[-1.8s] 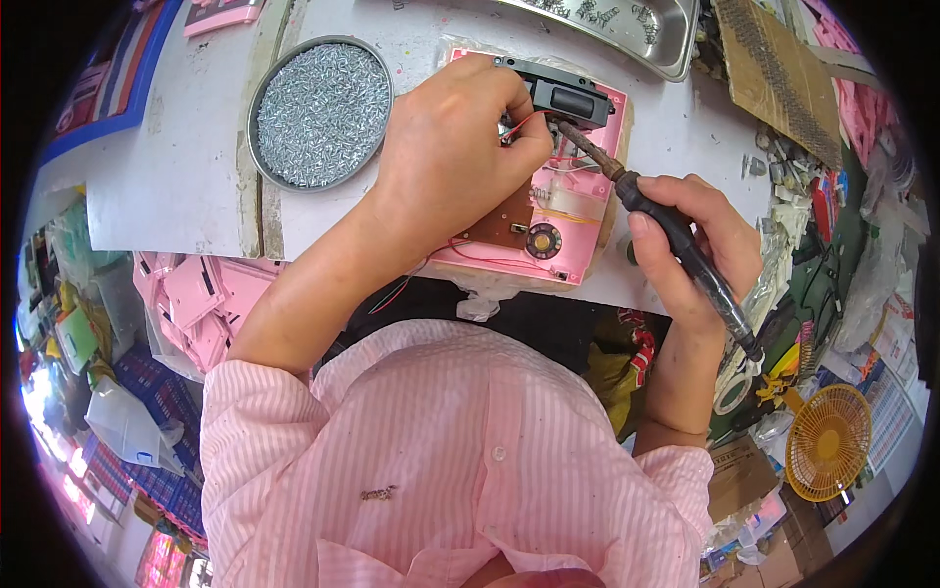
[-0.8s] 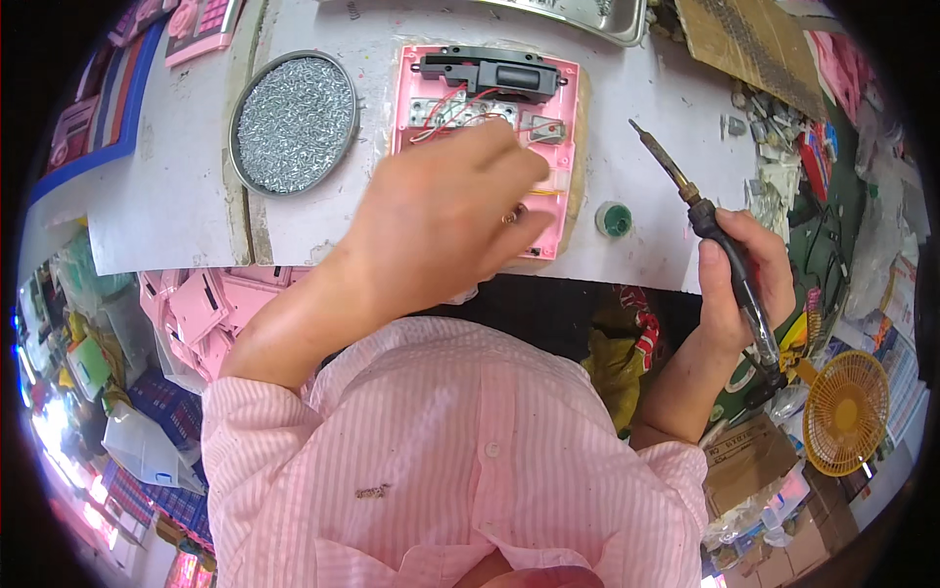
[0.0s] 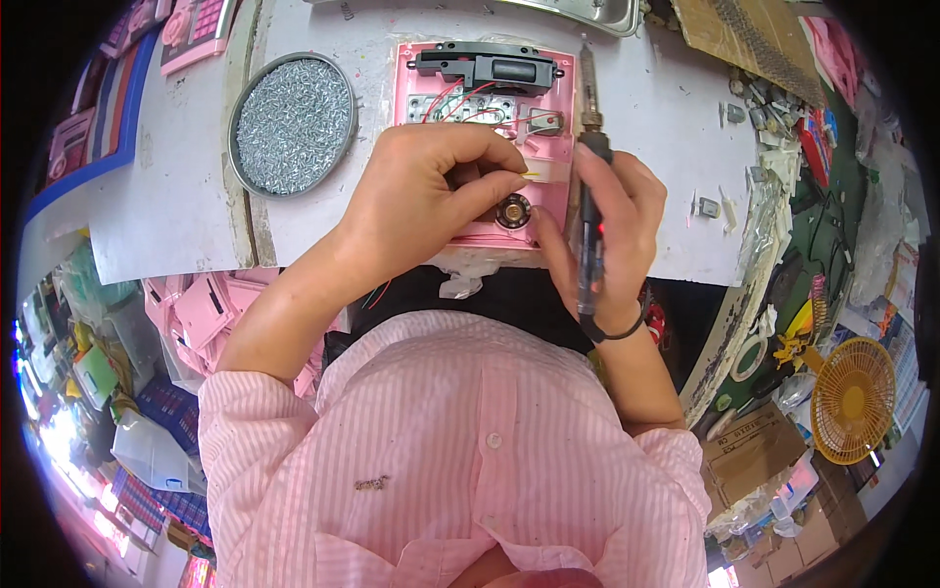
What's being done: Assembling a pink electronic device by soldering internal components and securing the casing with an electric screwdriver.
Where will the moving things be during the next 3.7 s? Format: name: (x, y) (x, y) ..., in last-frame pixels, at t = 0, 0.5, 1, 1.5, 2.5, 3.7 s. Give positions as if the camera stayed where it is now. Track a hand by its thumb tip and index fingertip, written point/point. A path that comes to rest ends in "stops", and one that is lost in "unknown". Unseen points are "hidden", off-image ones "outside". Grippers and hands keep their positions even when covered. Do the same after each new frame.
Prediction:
black soldering iron: (592, 184) (605, 184) (642, 288) (606, 274) (614, 278) (816, 357)
left hand: (506, 180)/(504, 172) (509, 183)/(505, 177) (510, 192)/(511, 178) (508, 193)/(510, 180) (503, 206)/(521, 191) (501, 195)/(509, 182)
right hand: (547, 207)/(575, 149) (540, 191)/(575, 119) (647, 282)/(657, 253) (610, 272)/(615, 253) (615, 279)/(621, 258) (807, 349)/(801, 330)

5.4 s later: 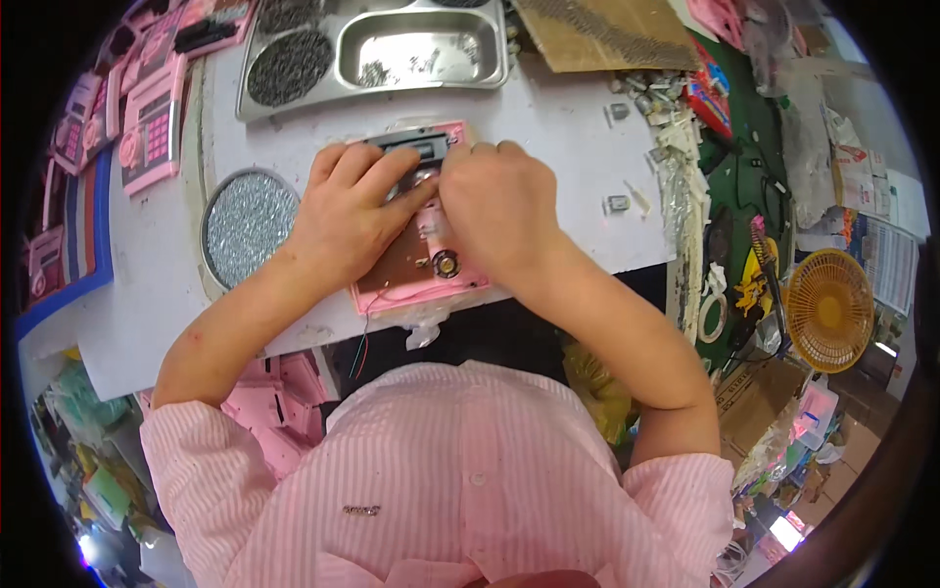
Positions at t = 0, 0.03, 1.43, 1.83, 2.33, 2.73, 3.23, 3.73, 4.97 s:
pink plastic back cover: hidden hidden (775, 69) (636, 133) (431, 206) (408, 212) stops
gray electric screwdriver: hidden hidden hidden hidden hidden hidden outside (469, 15) (642, 327)
left hand: (401, 213)/(429, 185) (402, 213)/(430, 186) (363, 260)/(432, 203) (471, 256)/(481, 189) (387, 234)/(345, 151) (368, 270)/(336, 218) (274, 226)/(263, 219) (326, 233)/(307, 234) (457, 302)/(441, 292)
right hand: (462, 192)/(466, 188) (462, 195)/(466, 189) (817, 85)/(808, 82) (662, 232)/(672, 172) (492, 268)/(509, 200) (465, 257)/(462, 191) outside (429, 36)/outside (509, 342)/(514, 227)

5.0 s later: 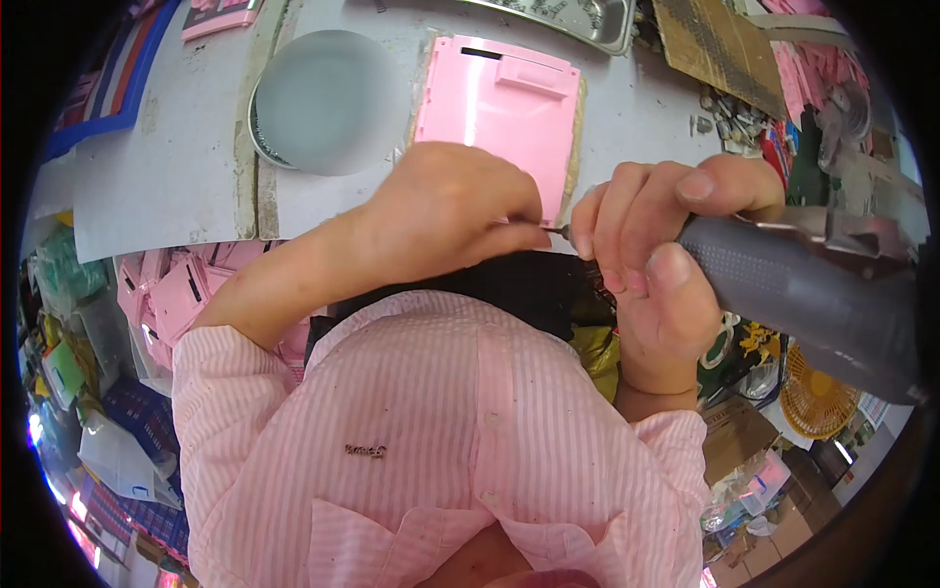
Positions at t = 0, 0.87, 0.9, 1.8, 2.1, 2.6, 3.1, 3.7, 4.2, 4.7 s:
gray electric screwdriver: (771, 282) (769, 303) (766, 304) (797, 174) (806, 178) (801, 179) (809, 187) (800, 124) (744, 77) (704, 3)
left hand: (529, 230)/(518, 214) (540, 239)/(542, 224) (542, 239)/(544, 224) (347, 81)/(336, 82) (519, 175)/(523, 155) (526, 192)/(532, 159) (531, 190)/(536, 161) (477, 137)/(456, 135) (484, 115)/(474, 102) (477, 121)/(483, 98)
right hand: (658, 257)/(686, 156) (706, 321)/(726, 231) (706, 323)/(726, 233) (734, 137)/(740, 73) (803, 224)/(817, 108) (790, 240)/(810, 127) (800, 241)/(816, 142) (729, 67)/(753, 33) (624, 29)/(649, 12) (649, 5)/outside

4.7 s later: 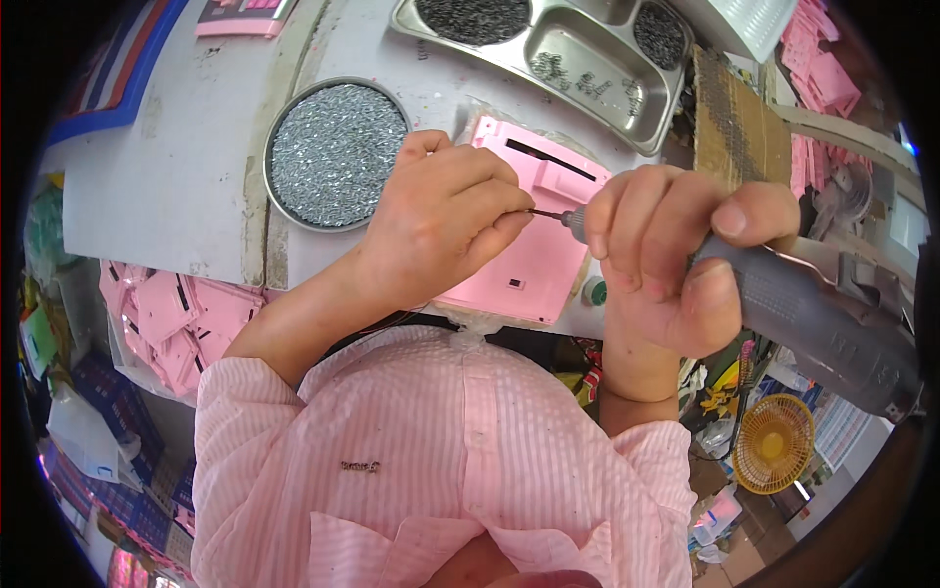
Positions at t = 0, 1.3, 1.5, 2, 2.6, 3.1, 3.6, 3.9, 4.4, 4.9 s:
pink device body with motor and speaker: (524, 228) (524, 228) (524, 228) (524, 228) (524, 228) (524, 228) (524, 228) (524, 228) (524, 228) (276, 224)
pink plastic back cover: (527, 220) (527, 220) (527, 220) (527, 220) (527, 220) (527, 220) (527, 220) (527, 220) (527, 220) (265, 217)
gray electric screwdriver: (771, 301) (676, 247) (666, 274) (672, 223) (656, 264) (672, 202) (641, 283) (610, 408) (562, 432) (763, 467)
left hand: (506, 217)/(519, 203) (439, 201)/(431, 194) (452, 213)/(448, 201) (420, 196)/(387, 211) (466, 219)/(451, 208) (408, 176)/(402, 167) (445, 223)/(436, 217) (455, 254)/(447, 241) (423, 168)/(449, 129) (219, 230)/(171, 191)
right hand: (728, 285)/(744, 199) (608, 246)/(601, 75) (565, 261)/(579, 124) (478, 174)/(512, 128) (520, 211)/(545, 84) (486, 161)/(499, 106) (498, 217)/(490, 131) (495, 353)/(527, 257) (417, 355)/(441, 333) (787, 538)/(823, 498)

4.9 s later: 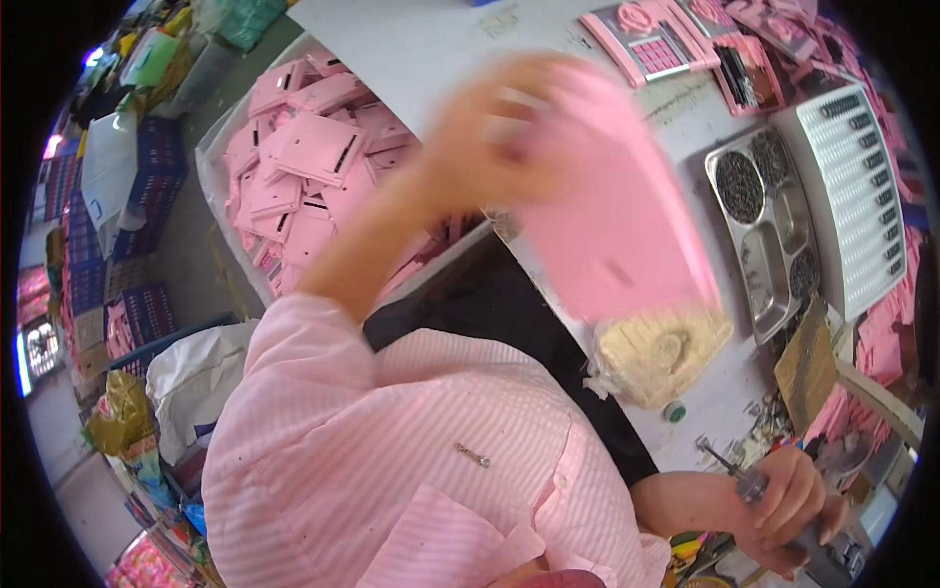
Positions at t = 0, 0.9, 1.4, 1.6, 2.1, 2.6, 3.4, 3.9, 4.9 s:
gray electric screwdriver: (786, 517) (852, 409) stops
pink device body with brown circuit board: (646, 40) (656, 35) (718, 270) (686, 338) (673, 327) stops
left hand: (564, 162)/(578, 105) (666, 73)/(657, 33) (679, 189)/(690, 159) (630, 307)/(664, 270) (606, 335)/(635, 325) (672, 374)/(675, 361) (595, 337)/(599, 331) (544, 369)/(546, 361) (584, 360)/(595, 349)
right hand: (791, 568)/(819, 536) (810, 418)/(857, 420) (738, 337)/(738, 289) (723, 356)/(720, 334) (699, 364)/(700, 349) (712, 350)/(742, 344) (619, 395)/(641, 367) (593, 355)/(609, 354) (824, 108)/(830, 106)

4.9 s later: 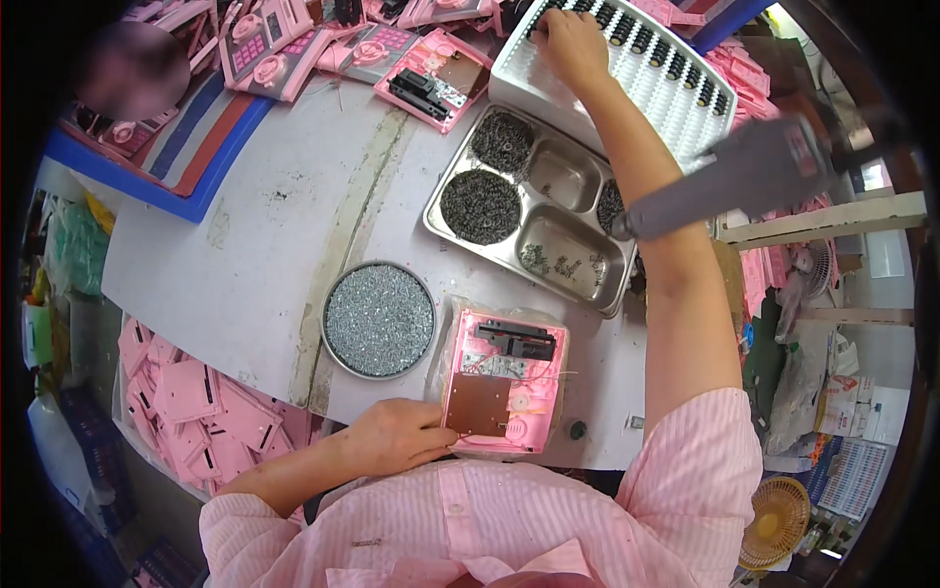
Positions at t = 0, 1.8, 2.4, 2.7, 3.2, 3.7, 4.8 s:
small white plastic piece: (652, 421) (652, 421) (652, 421) (652, 421) (655, 416) (681, 371) (537, 450)
left hand: (447, 456)/(448, 444) (432, 442)/(439, 428) (441, 444)/(447, 432) (441, 444)/(446, 433) (437, 451)/(448, 433) (570, 254)/(569, 244) (523, 442)/(524, 447)
right hand: (541, 32)/(547, 24) (520, 431)/(524, 423) (523, 432)/(525, 418) (521, 434)/(528, 427) (664, 424)/(670, 414) (669, 373)/(670, 363) (545, 462)/(552, 444)

